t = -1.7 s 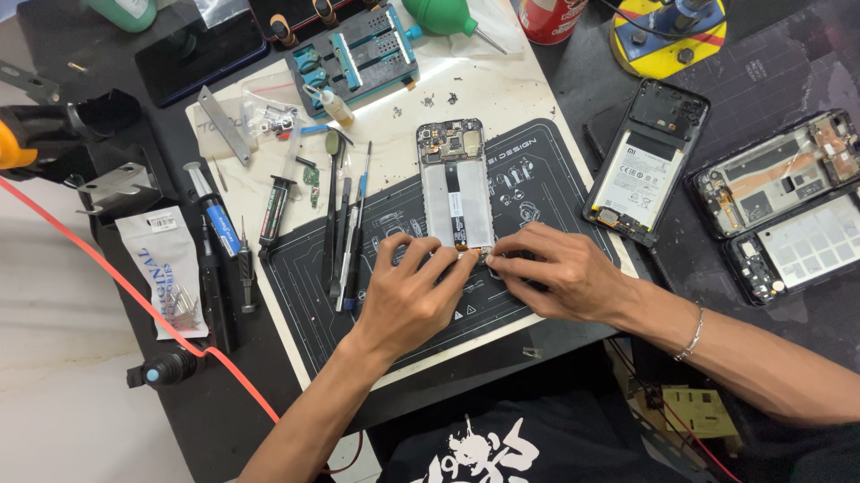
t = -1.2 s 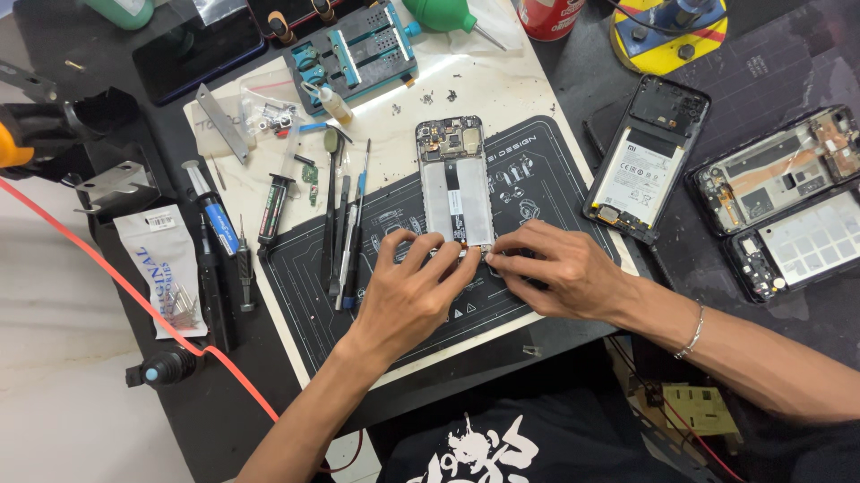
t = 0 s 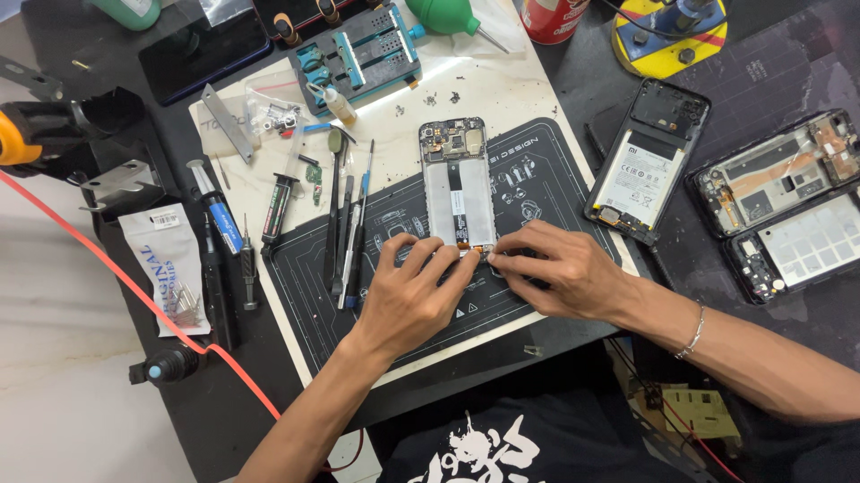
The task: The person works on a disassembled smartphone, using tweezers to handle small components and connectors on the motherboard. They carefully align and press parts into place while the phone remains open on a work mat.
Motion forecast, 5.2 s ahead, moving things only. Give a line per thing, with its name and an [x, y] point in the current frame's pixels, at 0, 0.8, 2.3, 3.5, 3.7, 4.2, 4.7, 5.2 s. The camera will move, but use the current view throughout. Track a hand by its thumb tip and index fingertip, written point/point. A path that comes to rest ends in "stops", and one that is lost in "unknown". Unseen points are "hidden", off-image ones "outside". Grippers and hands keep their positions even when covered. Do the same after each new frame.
left hand: [458, 271]/[471, 250] [458, 278]/[474, 250] [459, 278]/[472, 254] [460, 272]/[474, 248] [459, 274]/[469, 251] [456, 283]/[472, 249] [470, 288]/[476, 251] [466, 283]/[475, 249]

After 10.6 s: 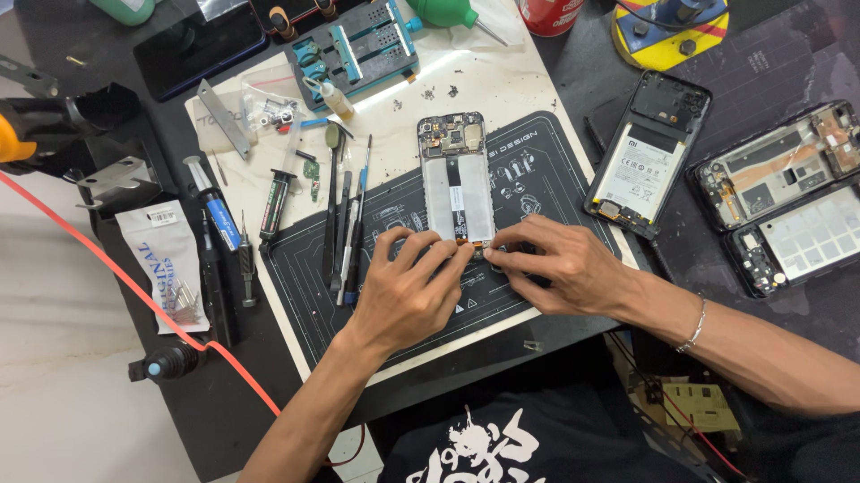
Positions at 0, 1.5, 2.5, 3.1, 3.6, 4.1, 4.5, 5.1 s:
left hand: [456, 276]/[467, 245] [455, 272]/[455, 252] [456, 270]/[454, 254] [457, 275]/[456, 257] [457, 273]/[454, 256] [460, 268]/[451, 260] [458, 268]/[456, 253] [460, 274]/[473, 245]

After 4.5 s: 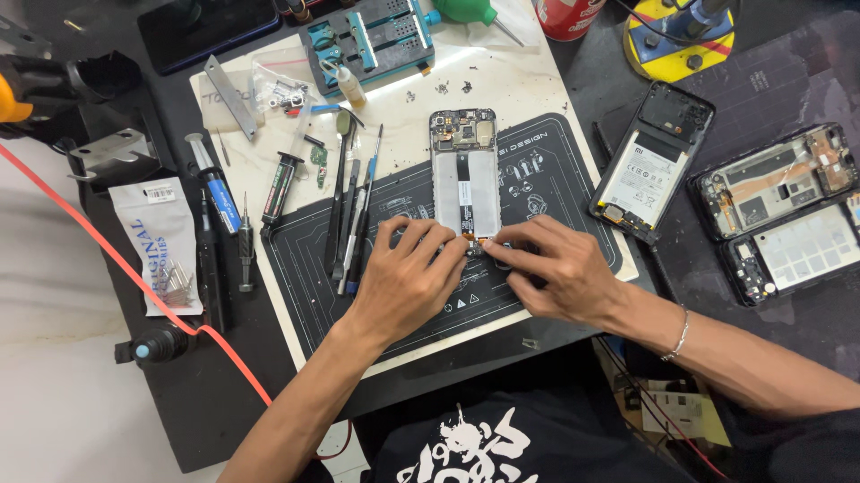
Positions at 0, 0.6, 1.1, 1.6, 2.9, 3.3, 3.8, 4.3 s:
left hand: [461, 260]/[460, 244] [462, 266]/[477, 237] [463, 263]/[466, 243] [463, 264]/[465, 246] [449, 266]/[452, 253] [445, 256]/[450, 243] [453, 267]/[460, 248] [454, 267]/[461, 250]
right hand: [517, 270]/[491, 246] [523, 260]/[499, 238] [522, 270]/[495, 243] [522, 254]/[492, 238] [522, 261]/[488, 240] [523, 258]/[492, 238] [520, 265]/[487, 242] [525, 265]/[490, 243]

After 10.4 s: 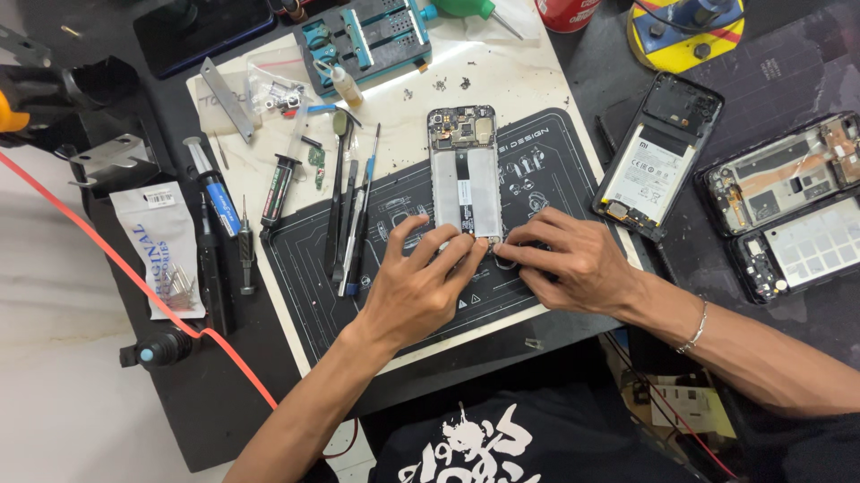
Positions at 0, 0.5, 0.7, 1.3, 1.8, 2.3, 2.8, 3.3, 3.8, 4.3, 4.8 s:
black phone loudspeaker module: [629, 219] [629, 219] [629, 219] [629, 219] [629, 219] [629, 219] [640, 209] [627, 203] [506, 211] [463, 230] [464, 238]
left hand: [464, 265]/[482, 241] [446, 257]/[453, 245] [449, 265]/[456, 252] [453, 257]/[449, 249] [450, 244]/[438, 247] [543, 222]/[544, 197] [605, 213]/[614, 189] [587, 217]/[591, 191] [473, 220]/[483, 204] [442, 235]/[453, 222] [443, 237]/[447, 228]
right hand: [527, 264]/[501, 248] [528, 268]/[499, 250] [527, 266]/[500, 248] [525, 255]/[504, 240] [521, 250]/[526, 237] [642, 242]/[663, 194] [654, 237]/[669, 208] [638, 216]/[646, 189] [539, 215]/[534, 207] [495, 231]/[489, 214] [495, 234]/[485, 219]

